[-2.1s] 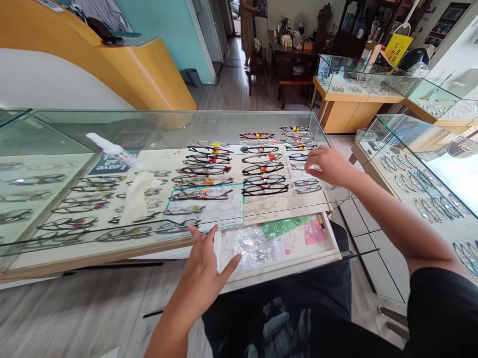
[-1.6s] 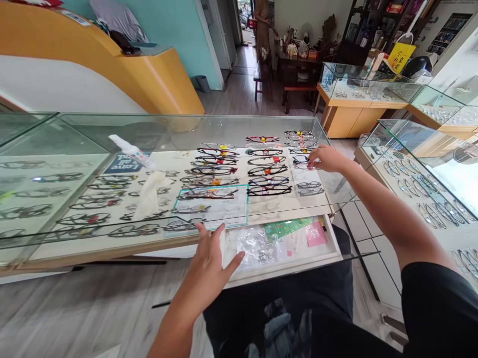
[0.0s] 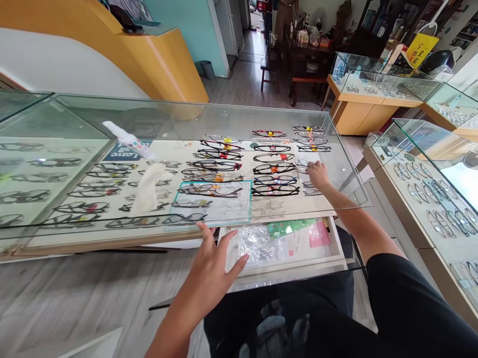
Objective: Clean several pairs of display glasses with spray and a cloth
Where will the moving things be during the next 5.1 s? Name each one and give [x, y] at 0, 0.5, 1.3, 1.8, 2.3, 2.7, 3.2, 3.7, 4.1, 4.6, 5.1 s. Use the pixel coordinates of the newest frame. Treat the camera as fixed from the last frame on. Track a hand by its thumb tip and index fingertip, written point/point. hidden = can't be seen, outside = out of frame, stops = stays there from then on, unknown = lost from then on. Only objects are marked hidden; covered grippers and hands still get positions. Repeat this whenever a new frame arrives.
bunch of thin blue and purple glasses: [305, 170] [309, 175] [308, 173] [307, 175] [306, 175] [306, 175] [308, 175] [307, 175] [307, 175] [307, 176] [314, 175]
right hand: [304, 178]/[305, 171] [310, 181]/[310, 175] [309, 177]/[310, 171] [306, 178]/[308, 171] [305, 178]/[307, 171] [306, 179]/[307, 172] [309, 178]/[310, 172] [310, 178]/[310, 172] [308, 179]/[309, 172] [306, 178]/[307, 171] [268, 231]/[267, 236]

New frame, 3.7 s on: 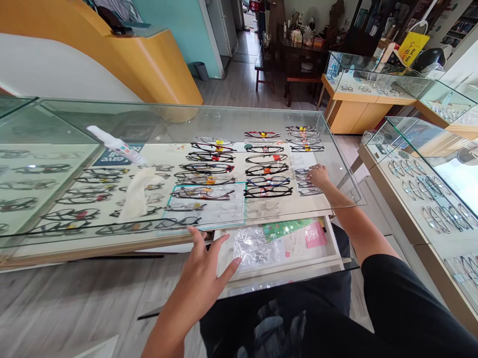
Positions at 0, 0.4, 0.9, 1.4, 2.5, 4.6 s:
dark glasses with yellow tag: [307, 148] [307, 148] [307, 148] [307, 148] [302, 145] [287, 163]
left hand: [235, 253]/[228, 237] [236, 253]/[228, 237] [237, 254]/[229, 237] [235, 252]/[228, 236] [237, 247]/[229, 233] [233, 256]/[204, 228]
right hand: [306, 177]/[307, 172] [304, 179]/[305, 172] [302, 177]/[303, 170] [265, 232]/[264, 237] [308, 146]/[305, 146] [279, 176]/[279, 168]

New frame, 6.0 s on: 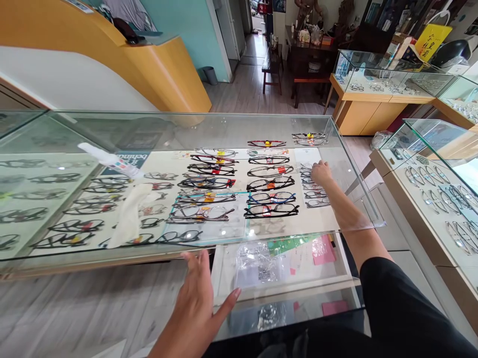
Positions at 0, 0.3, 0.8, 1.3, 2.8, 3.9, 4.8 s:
bunch of dark thin-rimmed glasses: [309, 138] [309, 138] [309, 138] [309, 138] [309, 138] [306, 137] [280, 261]
left hand: [230, 286]/[198, 252] [229, 287]/[197, 253] [229, 293]/[194, 257] [229, 295]/[198, 257] [237, 277]/[207, 245] [238, 273]/[207, 244] [240, 269]/[207, 238]

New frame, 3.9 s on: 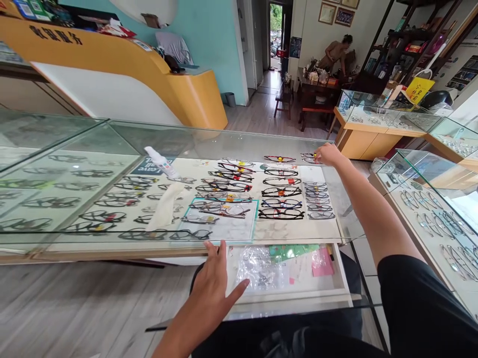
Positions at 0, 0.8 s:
bunch of dark thin-rimmed glasses: [311, 157] [287, 252]
right hand: [316, 159]/[315, 158] [300, 251]/[300, 258]

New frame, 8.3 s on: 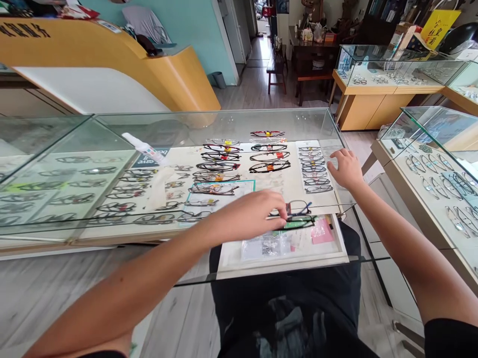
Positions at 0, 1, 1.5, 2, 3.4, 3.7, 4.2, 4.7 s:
bunch of black-framed glasses: [293, 215] [284, 202] [282, 203] [284, 202] [281, 199] stops
bunch of glasses with red and orange tags: [270, 161] [270, 161] [270, 161] [270, 161] [270, 161] [270, 161] [272, 163] [298, 225]
left hand: [283, 221]/[282, 225] [283, 209]/[281, 202] [282, 210]/[281, 204] [285, 204]/[283, 196] [290, 251]/[288, 253] [273, 167]/[270, 167] [275, 168]/[269, 166] [295, 233]/[289, 231]

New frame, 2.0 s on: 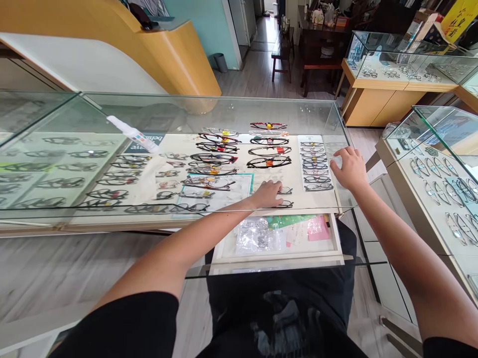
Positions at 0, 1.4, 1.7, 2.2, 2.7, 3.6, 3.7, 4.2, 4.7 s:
bunch of glasses with red and orange tags: [269, 157] [269, 157] [269, 157] [272, 158] [295, 228] [280, 170] [282, 170] [282, 173] [279, 173]
left hand: [283, 200]/[281, 192] [285, 249]/[283, 252] [273, 163]/[269, 162] [275, 162]/[268, 161] [292, 235]/[285, 233] [275, 181]/[278, 181] [277, 181]/[279, 180] [282, 183]/[281, 177] [275, 176]/[274, 170]

